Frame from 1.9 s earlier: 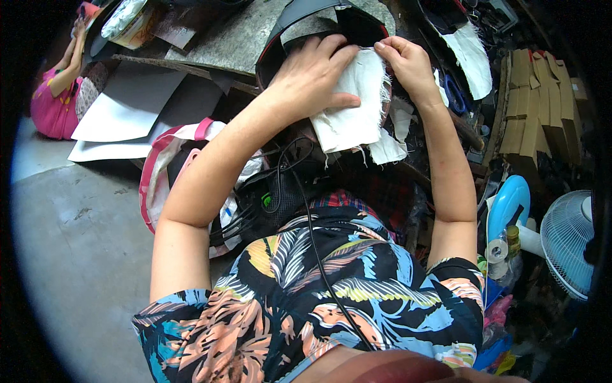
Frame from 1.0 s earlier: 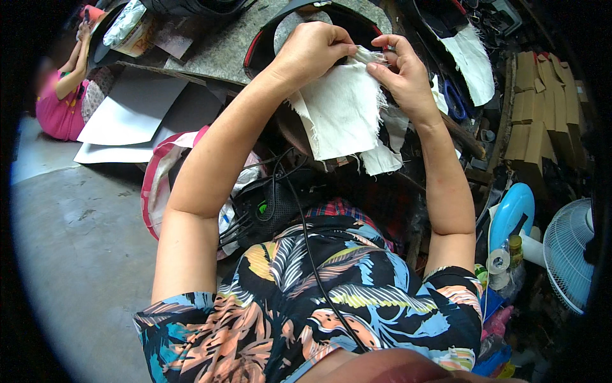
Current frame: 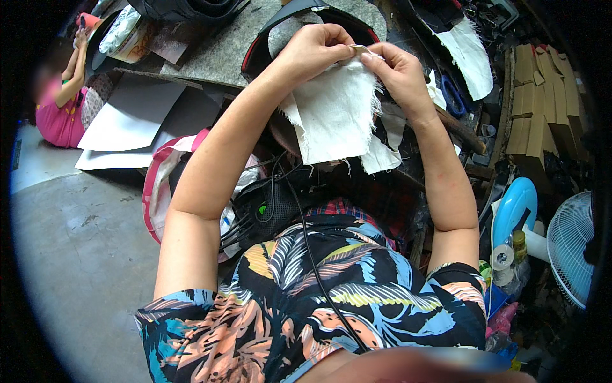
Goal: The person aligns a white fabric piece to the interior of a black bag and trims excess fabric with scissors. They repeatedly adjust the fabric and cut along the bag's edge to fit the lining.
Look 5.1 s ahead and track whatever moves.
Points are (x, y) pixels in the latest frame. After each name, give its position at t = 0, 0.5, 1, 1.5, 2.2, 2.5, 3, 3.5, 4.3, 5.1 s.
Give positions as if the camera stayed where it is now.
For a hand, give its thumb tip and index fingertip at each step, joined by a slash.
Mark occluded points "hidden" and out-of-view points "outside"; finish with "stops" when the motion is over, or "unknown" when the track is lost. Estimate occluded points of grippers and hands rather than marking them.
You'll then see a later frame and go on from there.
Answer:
white fabric lining: (335, 113) (332, 119) (327, 122) (331, 124) (335, 114) (332, 122) (334, 124) (338, 120) (353, 91) (360, 94)
black bag with red trim: (320, 17) (322, 22) (310, 22) (314, 24) (314, 24) (314, 24) (321, 27) (343, 25) (331, 10) (319, 33)
left hand: (353, 52)/(353, 51) (359, 56)/(360, 57) (355, 59)/(355, 47) (348, 62)/(344, 55) (340, 55)/(338, 50) (345, 64)/(344, 57) (349, 65)/(348, 59) (357, 62)/(343, 37) (331, 52)/(349, 36) (342, 102)/(346, 52)
right hand: (362, 57)/(359, 57) (371, 53)/(363, 55) (360, 61)/(354, 53) (356, 68)/(355, 61) (375, 52)/(370, 51) (359, 65)/(357, 56) (362, 68)/(364, 61) (375, 52)/(382, 37) (371, 27)/(373, 14) (366, 151)/(364, 133)

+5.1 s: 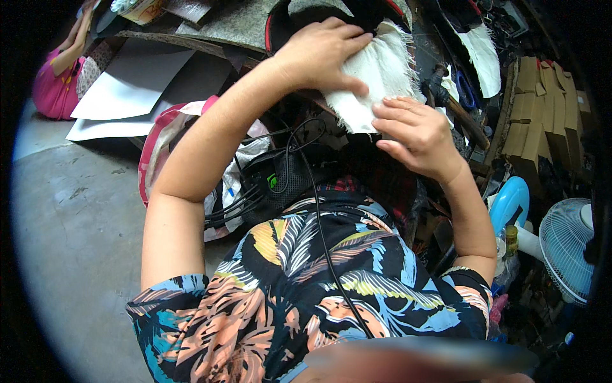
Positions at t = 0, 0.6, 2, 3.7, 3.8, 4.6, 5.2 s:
white fabric lining: (381, 75) (377, 64) (393, 55) (361, 64) (361, 64) (364, 65) (395, 56)
black bag with red trim: (349, 11) (337, 29) (362, 15) (349, 26) (349, 26) (348, 24) (357, 19)
left hand: (359, 82)/(369, 34) (379, 129)/(398, 107) (353, 26)/(347, 23) (331, 62)/(328, 56) (330, 64)/(327, 57) (323, 63)/(335, 50) (329, 56)/(335, 48)
right hand: (384, 130)/(384, 112) (403, 22)/outside (384, 39)/(371, 26) (367, 70)/(360, 42) (364, 76)/(359, 42) (374, 99)/(365, 42) (414, 9)/outside

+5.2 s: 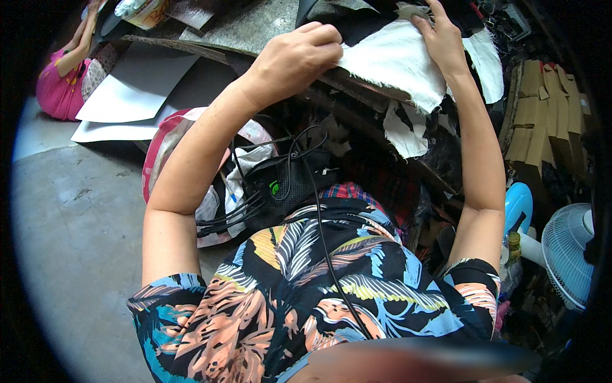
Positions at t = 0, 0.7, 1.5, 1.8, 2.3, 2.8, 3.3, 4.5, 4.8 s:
white fabric lining: (397, 62) (428, 45) (429, 60) (435, 64) (433, 57) (433, 58) (431, 64) stops
left hand: (331, 63)/(336, 55) (332, 67)/(346, 60) (325, 45)/(334, 35) (342, 49)/(337, 35) (346, 47)/(341, 40) (354, 44)/(347, 37) (344, 42)/(339, 37) (334, 40)/(330, 41) (333, 42)/(330, 45)
right hand: (416, 14)/outside (363, 66)/(358, 35) (358, 60)/(364, 53) (373, 49)/(371, 44) (387, 46)/(383, 46) (387, 47)/(382, 48) (371, 60)/(363, 35) (374, 62)/(355, 50) (373, 61)/(354, 49)

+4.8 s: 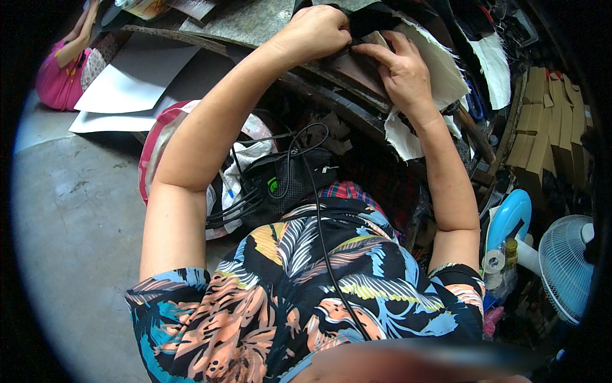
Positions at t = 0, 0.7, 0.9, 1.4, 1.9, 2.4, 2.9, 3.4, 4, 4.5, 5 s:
white fabric lining: (438, 65) (442, 65) (443, 68) (439, 67) (439, 67) (440, 67) (408, 48) (403, 63) (415, 70) (416, 67) (415, 62)
black bag with red trim: (367, 21) (373, 19) (373, 20) (372, 20) (374, 19) (373, 20) (371, 21) (381, 19) stops
blue-handled scissors: (475, 101) (475, 101) (475, 101) (475, 101) (475, 101) (475, 101) (475, 101) (475, 101) (470, 98) (491, 102) (429, 114)
left hand: (339, 37)/(335, 40) (356, 45)/(352, 35) (354, 40)/(349, 33) (351, 41)/(346, 34) (356, 40)/(354, 34) (354, 33)/(350, 27) (358, 38)/(359, 33) (359, 46)/(366, 28) (364, 42)/(363, 27) (372, 48)/(365, 32) (357, 34)/(354, 36)
right hand: (380, 59)/(361, 46) (387, 62)/(388, 35) (387, 63)/(391, 37) (379, 61)/(367, 46) (377, 60)/(368, 49) (380, 63)/(369, 49) (367, 73)/(356, 62) (405, 47)/(404, 32) (475, 104)/(487, 94) (496, 111)/(491, 107) (416, 119)/(429, 137)

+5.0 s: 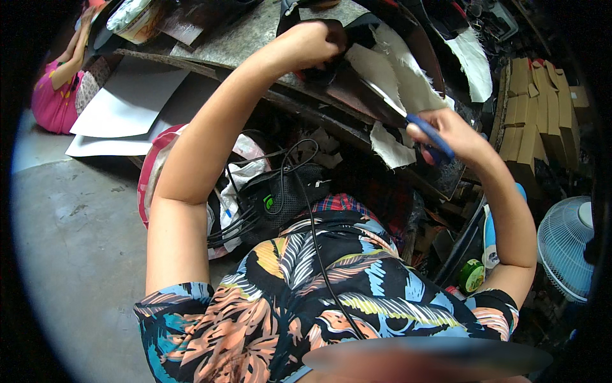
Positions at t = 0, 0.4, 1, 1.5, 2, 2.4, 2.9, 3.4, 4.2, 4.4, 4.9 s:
white fabric lining: (397, 72) (397, 59) (396, 60) (395, 55) (396, 55) (390, 55) (391, 54) (390, 54) (381, 41) (370, 33) (392, 40)
black bag with red trim: (359, 34) (355, 32) (352, 32) (351, 31) (350, 30) (348, 29) (346, 26) (344, 27) (323, 13) (327, 15) (328, 15)
blue-handled scissors: (413, 121) (415, 99) (420, 93) (414, 93) (416, 94) (414, 101) (411, 100) (405, 100) (466, 108) (468, 116) (468, 116)
left hand: (339, 50)/(336, 52) (341, 61)/(337, 51) (342, 63)/(337, 57) (343, 61)/(340, 56) (346, 57)/(340, 53) (342, 61)/(338, 57) (340, 52)/(334, 49) (338, 50)/(332, 47) (325, 45)/(321, 42) stops
right hand: (400, 127)/(415, 143) (415, 86)/(425, 122) (417, 89)/(429, 118) (407, 85)/(426, 118) (412, 84)/(428, 117) (406, 91)/(424, 121) (408, 86)/(415, 123) (403, 92)/(412, 123) (468, 109)/(474, 94) (385, 83)/(390, 52) (351, 67)/(350, 66)

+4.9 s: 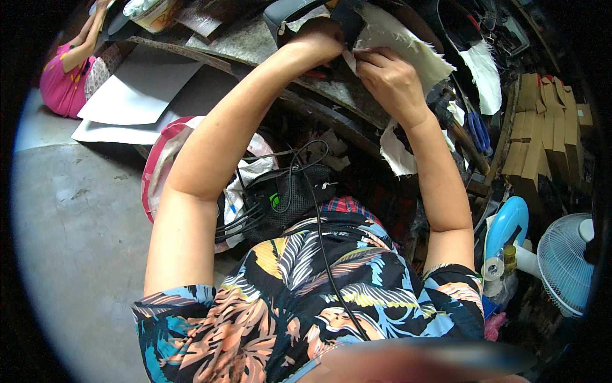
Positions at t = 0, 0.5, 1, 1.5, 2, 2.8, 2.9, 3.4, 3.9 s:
white fabric lining: (406, 48) (392, 38) (414, 41) (411, 40) (415, 45) (415, 51) stops
black bag with red trim: (344, 19) (346, 21) (353, 20) (355, 24) (357, 24) (353, 30) (354, 29) (348, 30) (355, 31)
left hand: (340, 48)/(341, 45) (344, 48)/(350, 45) (350, 49)/(353, 43) (343, 44)/(344, 40) (347, 54)/(336, 46) (344, 65)/(344, 57) (344, 63)/(344, 59) (332, 67)/(338, 60) (342, 63)/(342, 58)
right hand: (364, 71)/(363, 70) (366, 70)/(367, 64) (358, 72)/(363, 49) (363, 69)/(362, 60) (361, 84)/(353, 69) (370, 74)/(358, 62) stops

